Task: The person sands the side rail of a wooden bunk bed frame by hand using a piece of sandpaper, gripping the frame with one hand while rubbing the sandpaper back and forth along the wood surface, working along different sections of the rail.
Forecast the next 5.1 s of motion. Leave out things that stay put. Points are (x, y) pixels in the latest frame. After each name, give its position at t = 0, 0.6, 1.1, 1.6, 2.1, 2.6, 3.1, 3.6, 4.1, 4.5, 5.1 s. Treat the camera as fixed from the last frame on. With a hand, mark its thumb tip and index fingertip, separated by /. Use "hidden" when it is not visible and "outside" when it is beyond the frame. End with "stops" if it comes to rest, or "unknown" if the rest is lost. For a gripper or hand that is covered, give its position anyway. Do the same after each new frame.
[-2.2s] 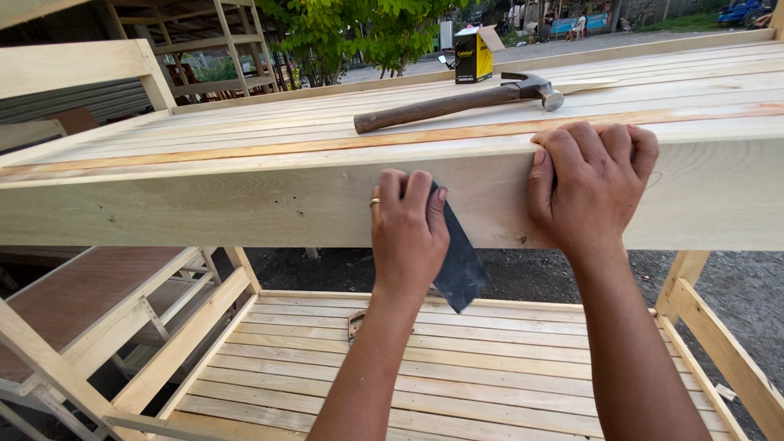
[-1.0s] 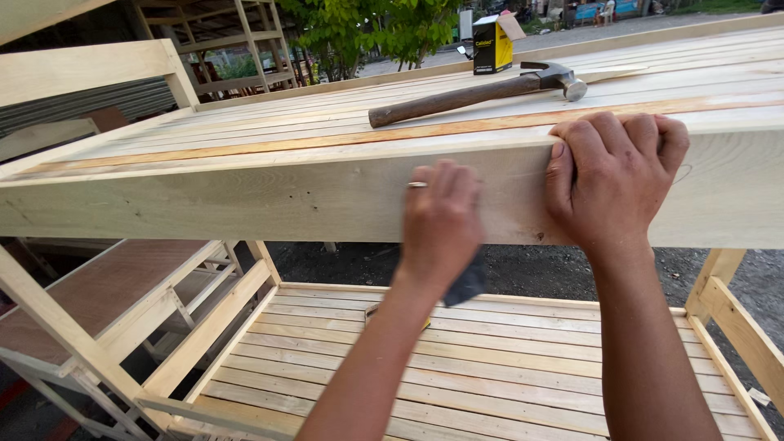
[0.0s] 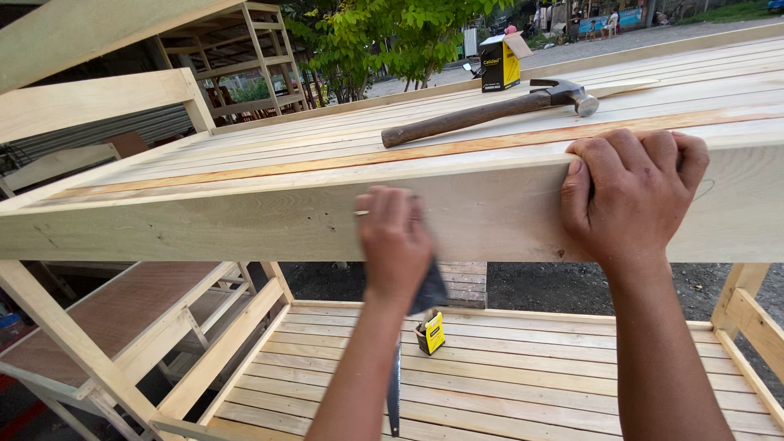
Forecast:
black sandpaper sheet: (430, 282) (489, 302) (501, 317) (487, 314) (567, 288) (515, 258) (639, 250) (532, 246) (519, 266) (553, 240) (502, 244)
left hand: (415, 202)/(412, 204) (487, 221)/(493, 222) (510, 235)/(523, 231) (501, 247)/(489, 238) (557, 276)/(556, 264) (440, 193)/(423, 191) (438, 190)/(420, 192) (435, 193)/(419, 188) stops
right hand: (593, 167)/(587, 167) (595, 169)/(588, 164) (589, 165)/(586, 162) (501, 271)/(548, 175) (513, 293)/(615, 279) (483, 288)/(510, 239) (565, 261)/(608, 212) (491, 259)/(500, 232) (478, 263)/(477, 238) (499, 235)/(509, 214) (457, 273)/(476, 234)

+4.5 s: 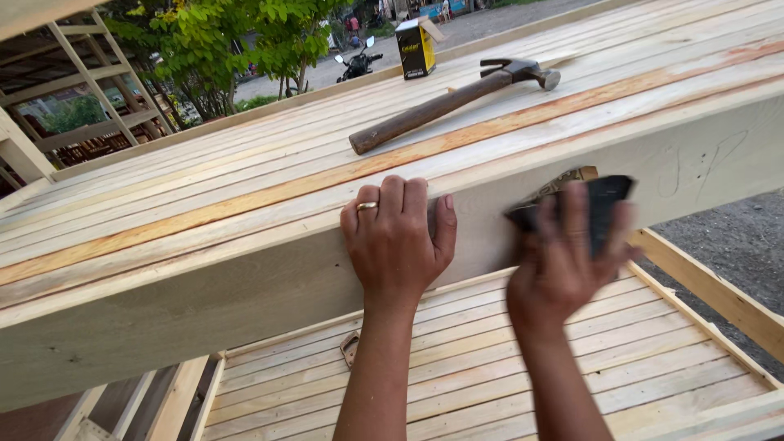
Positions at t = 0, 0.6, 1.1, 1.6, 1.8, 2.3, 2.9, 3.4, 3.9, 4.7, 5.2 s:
black sandpaper sheet: (573, 214) (514, 230) (519, 231) (553, 233) (490, 243) (517, 236) (523, 237) (527, 231) (523, 245) (530, 259) (503, 268)
left hand: (445, 195)/(419, 196) (446, 192)/(421, 190) (444, 193)/(420, 190) (441, 195)/(420, 194) (437, 195)/(421, 191) (433, 194)/(418, 191) (428, 196)/(413, 192) (427, 196)/(413, 195) (424, 196)/(411, 193) (411, 189)/(407, 191) (414, 181)/(411, 190)
right hand: (514, 222)/(518, 199) (471, 272)/(486, 227) (501, 244)/(500, 216) (516, 239)/(504, 214) (500, 251)/(481, 229) (512, 250)/(500, 230) (512, 253)/(502, 228) (518, 252)/(499, 217) (515, 253)/(512, 248) (524, 268)/(525, 242) (533, 274)/(528, 261)

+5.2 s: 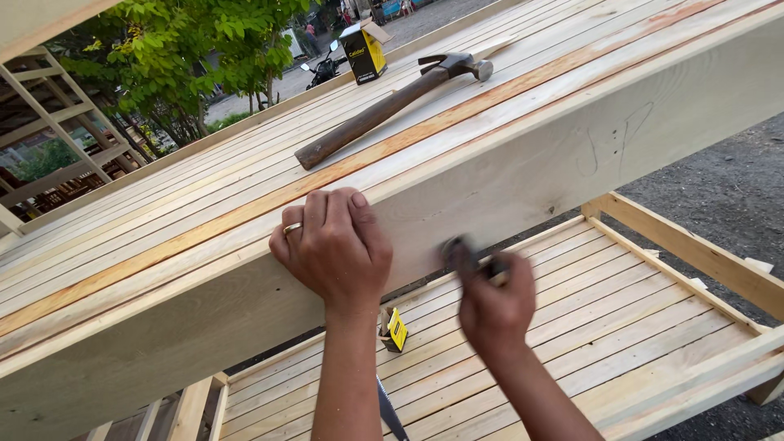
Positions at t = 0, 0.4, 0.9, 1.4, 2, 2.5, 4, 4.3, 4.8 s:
black sandpaper sheet: (473, 260) (532, 241) (570, 211) (514, 248) (581, 221) (503, 231) (477, 217) (483, 219) (499, 225)
left hand: (360, 191)/(363, 199) (454, 187)/(407, 180) (440, 182)/(399, 179) (440, 184)/(399, 179) (433, 184)/(396, 180) (410, 192)/(397, 177) (380, 221)/(364, 190) (384, 221)/(368, 191) (387, 221)/(370, 191)
right hand: (502, 261)/(495, 249) (529, 244)/(528, 228) (540, 239)/(542, 219) (514, 243)/(508, 225) (556, 232)/(565, 210) (534, 224)/(527, 219) (483, 250)/(469, 220) (478, 244)/(465, 211) (482, 239)/(477, 208)

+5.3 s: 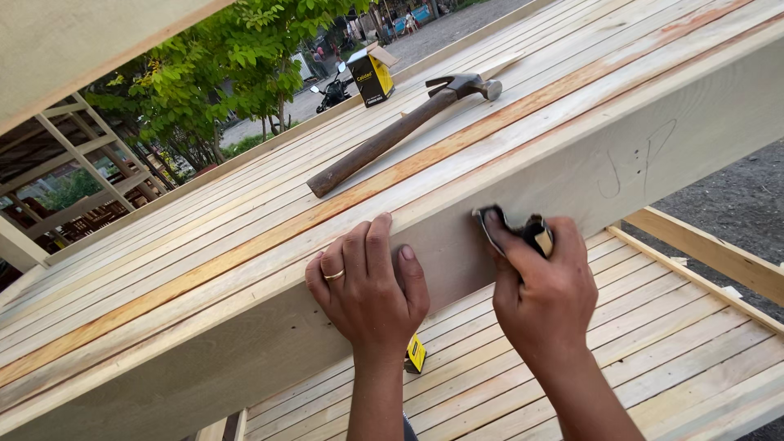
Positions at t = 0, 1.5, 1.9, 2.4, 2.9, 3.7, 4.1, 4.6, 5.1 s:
black sandpaper sheet: (514, 233) (531, 216) (526, 276) (465, 303) (349, 310) (375, 267) (335, 283) (326, 296) (325, 301)
left hand: (401, 249)/(383, 217) (415, 225)/(394, 201) (473, 297)/(448, 272) (549, 326)/(441, 273) (420, 282)/(373, 269) (432, 233)/(426, 192) (399, 251)/(397, 211) (388, 258)/(363, 228) (384, 257)/(351, 240)
right hand: (501, 254)/(492, 224) (520, 225)/(501, 208) (515, 304)/(493, 272) (537, 311)/(474, 275) (507, 152)/(474, 137) (503, 160)/(486, 151) (505, 160)/(482, 150) (511, 162)/(483, 151) (503, 161)/(483, 155)

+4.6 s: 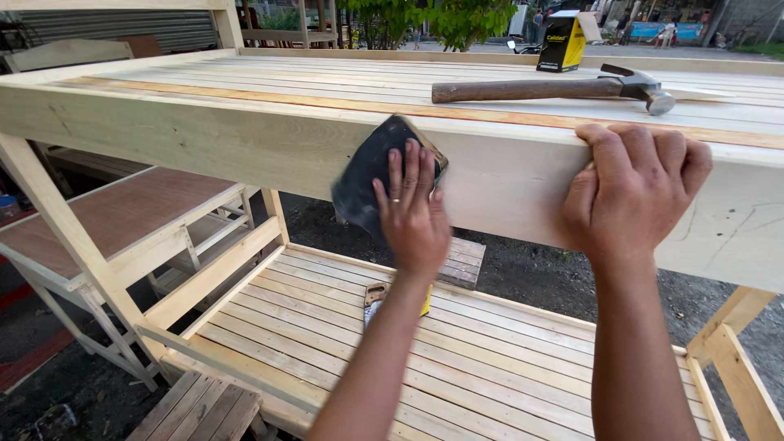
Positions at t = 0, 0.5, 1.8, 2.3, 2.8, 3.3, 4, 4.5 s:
black sandpaper sheet: (382, 175) (379, 178) (325, 144) (330, 129) (242, 137) (447, 184) (445, 206) (253, 167)
left hand: (446, 185)/(444, 146) (443, 182)/(428, 146) (341, 175)/(364, 132) (371, 157)/(374, 96) (285, 162)/(278, 113) (465, 210)/(498, 177) (472, 228)/(506, 196) (302, 172)/(274, 129)
right hand: (609, 175)/(591, 148) (602, 170)/(589, 153) (552, 151)/(547, 120) (494, 141)/(493, 142) (502, 141)/(508, 129) (534, 134)/(534, 136) (527, 133)/(520, 133) (511, 138)/(513, 146)

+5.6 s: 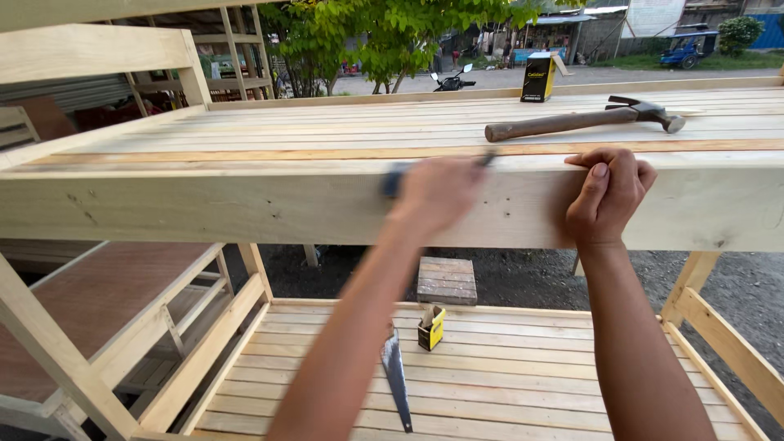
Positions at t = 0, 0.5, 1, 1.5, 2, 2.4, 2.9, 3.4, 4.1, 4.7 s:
black sandpaper sheet: (423, 175) (482, 172) (260, 186) (421, 174) (358, 181) (666, 170) (447, 171) (527, 98) (663, 111) (382, 194)
left hand: (479, 172)/(468, 184) (555, 162)/(535, 176) (314, 172)/(311, 170) (484, 169)/(492, 154) (426, 174)/(425, 163) (771, 184)/(765, 181) (500, 169)/(485, 176) (499, 28)/(476, 63) (701, 64)/(668, 72) (327, 150)/(338, 153)
right hand: (600, 155)/(580, 161) (603, 147)/(582, 152) (585, 160)/(575, 157) (597, 152)/(583, 150) (609, 145)/(600, 134) outside/(755, 167) (667, 137)/(647, 135) (575, 102)/(634, 63) (649, 170)/(649, 92) (415, 211)/(406, 168)

